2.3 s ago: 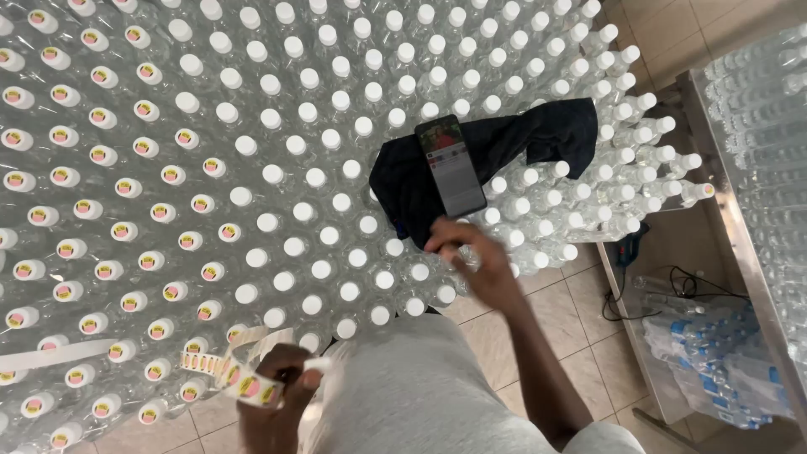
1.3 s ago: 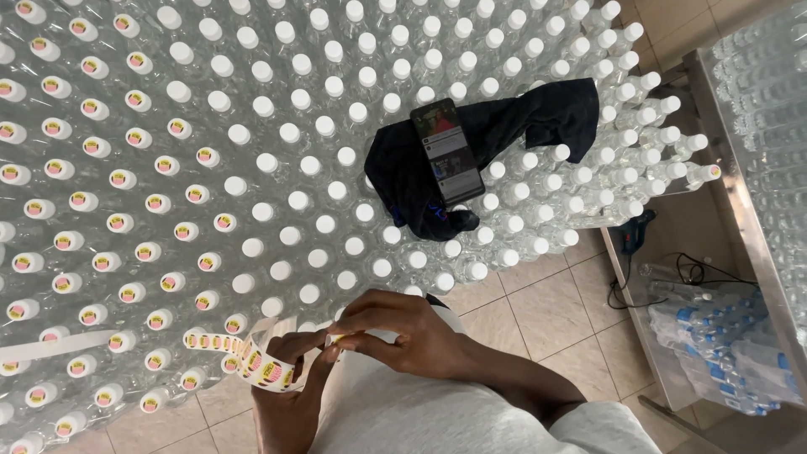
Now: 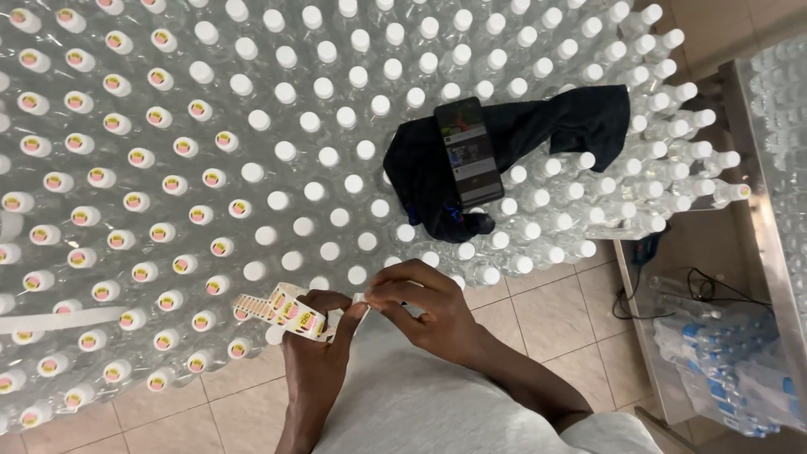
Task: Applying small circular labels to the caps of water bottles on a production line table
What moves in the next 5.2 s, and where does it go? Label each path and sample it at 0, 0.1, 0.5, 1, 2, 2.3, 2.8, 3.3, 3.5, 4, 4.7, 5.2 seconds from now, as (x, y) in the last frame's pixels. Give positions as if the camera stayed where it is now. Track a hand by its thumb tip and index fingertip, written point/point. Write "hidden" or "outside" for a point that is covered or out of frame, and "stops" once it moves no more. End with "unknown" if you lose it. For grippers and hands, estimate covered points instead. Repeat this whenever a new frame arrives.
strip of round labels: (295, 314) (294, 312) (298, 311) (304, 304) (320, 301) (322, 302) (322, 304) (319, 305) (321, 306) (325, 353) outside outside
left hand: (359, 305)/(350, 311) (363, 306)/(349, 318) (363, 304)/(350, 317) (374, 300)/(359, 315) (384, 298)/(388, 286) (388, 300)/(384, 298) (392, 300)/(374, 313) (387, 300)/(375, 317) (393, 300)/(380, 317) (398, 333)/(382, 354) outside outside
right hand: (373, 301)/(370, 298) (380, 302)/(376, 296) (507, 191)/(493, 173) (468, 216)/(477, 190) (397, 300)/(398, 268) (400, 300)/(403, 271) (395, 309)/(406, 250) (485, 169)/(493, 143) (491, 176)/(508, 147) (461, 244)/(469, 201) outside outside

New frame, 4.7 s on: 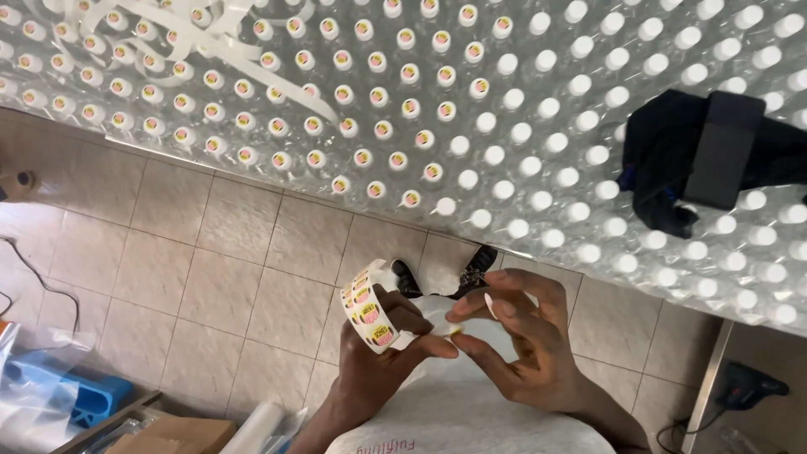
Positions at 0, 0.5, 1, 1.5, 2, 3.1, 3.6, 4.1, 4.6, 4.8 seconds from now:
strip of round labels: (367, 314) (294, 335) (331, 283) (341, 262) (342, 254) (343, 261) (344, 257) (347, 252) (342, 249) (348, 244)
round yellow and pink sticker: (454, 330) hidden hidden hidden hidden (468, 177) (462, 174) (465, 166) stops
round yellow and pink sticker: hidden hidden (392, 292) (443, 204) stops
left hand: (456, 344)/(427, 340) (351, 346)/(363, 324) (384, 301)/(384, 296) (388, 272)/(386, 278) (389, 269)/(385, 273) (390, 269)/(386, 277) (390, 268)/(385, 276) (391, 262)/(384, 267) (388, 257)/(381, 264) (395, 253)/(388, 261)
right hand: (461, 335)/(498, 305) (361, 349)/(360, 313) (399, 291)/(407, 255) (443, 201)/(465, 166) (444, 205)/(439, 177) (475, 177)/(494, 150) (469, 179)/(475, 152) (478, 154)/(482, 139) (464, 143)/(461, 142) (467, 152)/(459, 145)

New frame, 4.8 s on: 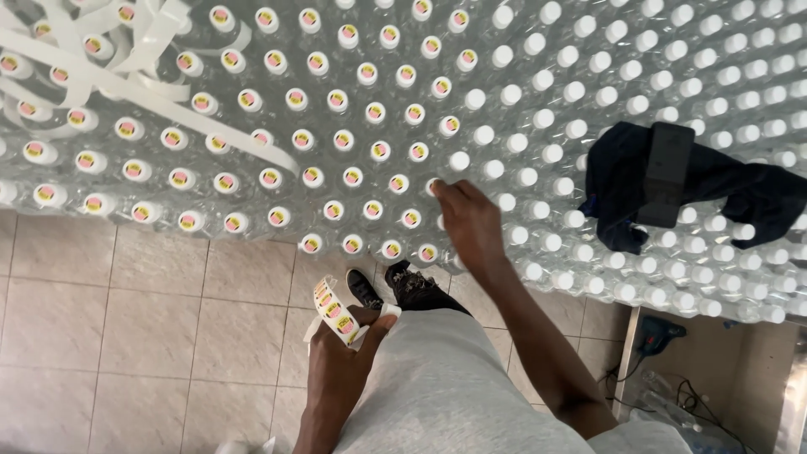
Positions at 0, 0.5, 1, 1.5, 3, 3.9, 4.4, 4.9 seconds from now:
strip of round labels: (335, 314) (358, 297) (393, 274) (425, 258) (332, 277) (322, 272) (318, 272) (315, 272)
left hand: (390, 320)/(380, 323) (405, 303)/(394, 302) (440, 284)/(429, 293) (475, 266)/(477, 246) (389, 286)/(398, 279) (379, 282)/(373, 289) (378, 292)/(386, 259) (376, 288)/(377, 283)
right hand: (443, 194)/(434, 188) (442, 180)/(433, 180) (500, 273)/(488, 250) (498, 263)/(492, 241) (405, 293)/(415, 267) (399, 293)/(411, 277) (393, 296)/(428, 255) (391, 293)/(414, 264)

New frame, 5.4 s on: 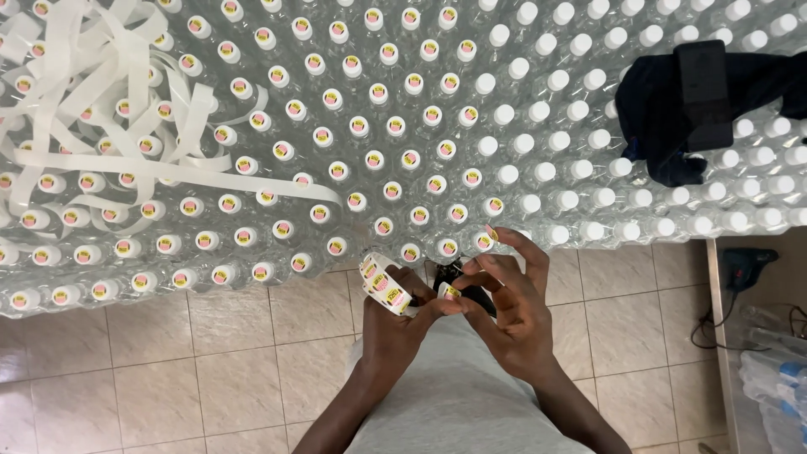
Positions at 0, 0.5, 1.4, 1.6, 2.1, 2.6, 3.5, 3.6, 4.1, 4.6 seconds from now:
strip of round labels: (386, 288) (404, 285) (420, 253) (417, 254) (414, 259) (398, 264) (389, 264) (390, 262) (393, 261) (400, 258)
round yellow and pink sticker: (449, 293) (464, 290) (511, 230) (512, 176) (507, 172) stops
round yellow and pink sticker: hidden hidden hidden (517, 159) hidden hidden (487, 148) (487, 150) (485, 144) (482, 143)
round yellow and pink sticker: (492, 233) (505, 219) (538, 155) (544, 114) hidden hidden (501, 102) (500, 105) hidden hidden
left hand: (457, 297)/(442, 310) (472, 301)/(450, 313) (493, 256)/(475, 266) (484, 249)/(469, 266) (478, 249)/(465, 269) (461, 256)/(448, 270) (449, 256)/(438, 270) (450, 255)/(440, 267) (455, 251)/(442, 267) (459, 251)/(443, 260)
right hand: (463, 300)/(484, 261) (475, 291)/(498, 244) (513, 230)/(523, 192) (518, 171)/(533, 138) (512, 166)/(509, 142) (517, 143)/(527, 114) (490, 146)/(502, 112) (491, 148)/(500, 112) (489, 132)/(491, 107) (486, 124)/(493, 86)

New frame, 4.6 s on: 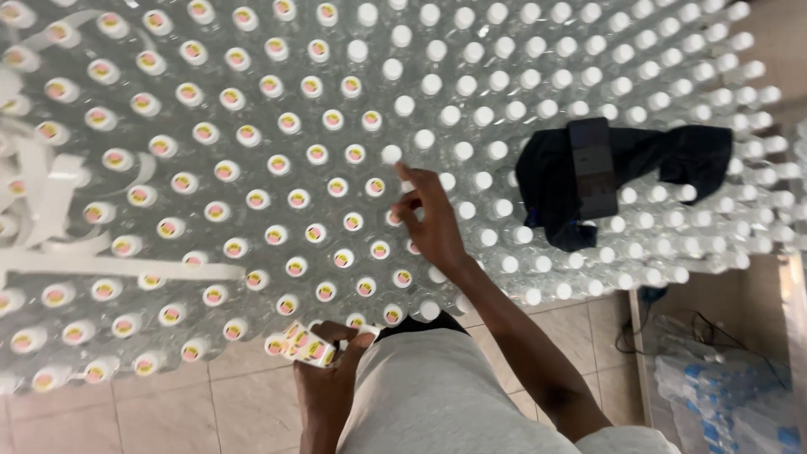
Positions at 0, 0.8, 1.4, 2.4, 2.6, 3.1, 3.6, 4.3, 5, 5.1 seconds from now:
strip of round labels: (306, 346) (308, 349) (303, 351) (292, 348) (283, 353) (293, 371) (292, 367) (309, 361) (315, 365) (317, 365)
left hand: (369, 334)/(355, 341) (369, 334)/(358, 345) (363, 334)/(350, 350) (351, 336)/(342, 346) (344, 335)/(328, 355) (343, 366)/(352, 341) (353, 365)/(345, 366) (374, 360)/(371, 350) (378, 375)/(379, 356) (381, 373)/(382, 357)
right hand: (394, 204)/(399, 166) (415, 183)/(417, 153) (403, 150)/(402, 151) (407, 149)/(399, 150) (375, 331)/(344, 306) (355, 364)/(351, 351) (364, 381)/(361, 363) (382, 356)/(387, 328) (393, 369)/(417, 325) (395, 369)/(418, 327)

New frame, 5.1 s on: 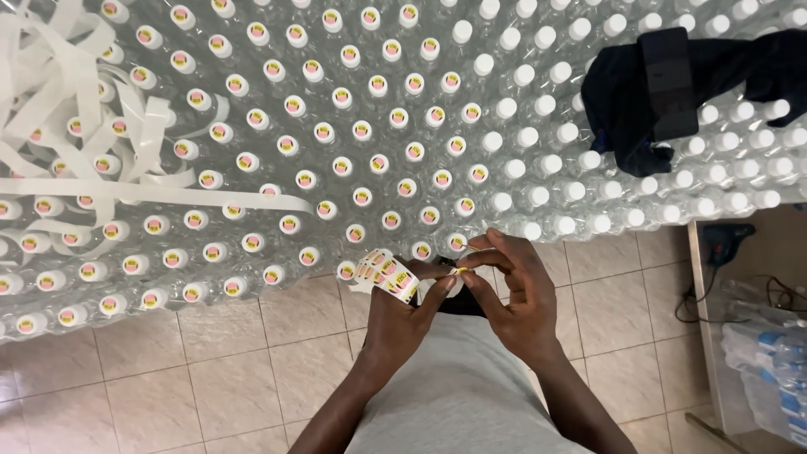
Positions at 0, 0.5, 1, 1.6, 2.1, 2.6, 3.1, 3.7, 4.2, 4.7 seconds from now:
strip of round labels: (390, 275) (420, 290) (468, 308) (454, 334) (442, 333) (424, 318) (408, 299) (393, 287) (386, 285) (372, 286)
round yellow and pink sticker: hidden (498, 289) (535, 302) (502, 239) (494, 238) stops
round yellow and pink sticker: (460, 270) (514, 274) (556, 284) (511, 223) (510, 213) (508, 202) (499, 203) stops
round yellow and pink sticker: hidden (537, 240) (579, 243) hidden hidden hidden hidden hidden hidden (513, 168)
left hand: (452, 280)/(451, 268) (504, 298)/(482, 305) (532, 310)/(533, 301) (513, 318)/(499, 324) (498, 314)/(487, 322) (477, 308)/(469, 321) (461, 292)/(455, 305) (443, 280)/(437, 295) (439, 279)/(431, 290) (421, 284)/(413, 300)
right hand: (467, 276)/(491, 229) (515, 297)/(552, 244) (555, 305)/(594, 258) (510, 235)/(522, 196) (498, 233)/(491, 206) (512, 202)/(522, 177) (504, 203)/(502, 177) (512, 201)/(531, 159) (500, 203)/(507, 175) (509, 183)/(542, 144)

